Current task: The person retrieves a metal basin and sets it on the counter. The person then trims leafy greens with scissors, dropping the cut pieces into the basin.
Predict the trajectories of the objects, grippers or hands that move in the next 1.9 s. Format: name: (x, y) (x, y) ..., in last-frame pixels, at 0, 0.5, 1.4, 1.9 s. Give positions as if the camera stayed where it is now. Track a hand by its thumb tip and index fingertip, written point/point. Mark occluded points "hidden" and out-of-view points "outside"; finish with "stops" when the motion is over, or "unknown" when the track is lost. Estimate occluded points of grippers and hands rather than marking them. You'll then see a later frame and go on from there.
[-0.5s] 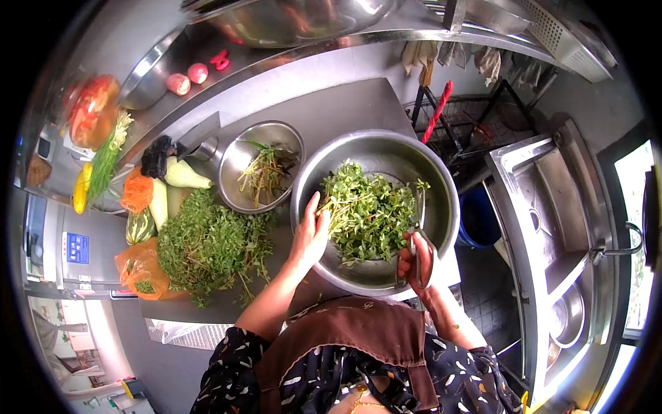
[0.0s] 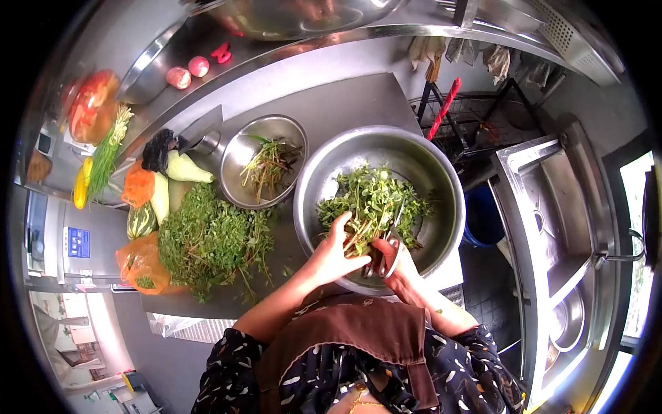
metal scissors: (392, 238) (395, 229) (424, 221) (448, 220)
left hand: (368, 258)/(347, 208) (370, 234)/(366, 247) (345, 221)/(347, 230) (327, 212)/(323, 200)
right hand: (375, 238)/(373, 231) (378, 243)/(376, 231) (402, 232)/(399, 222) (427, 232)/(424, 221)

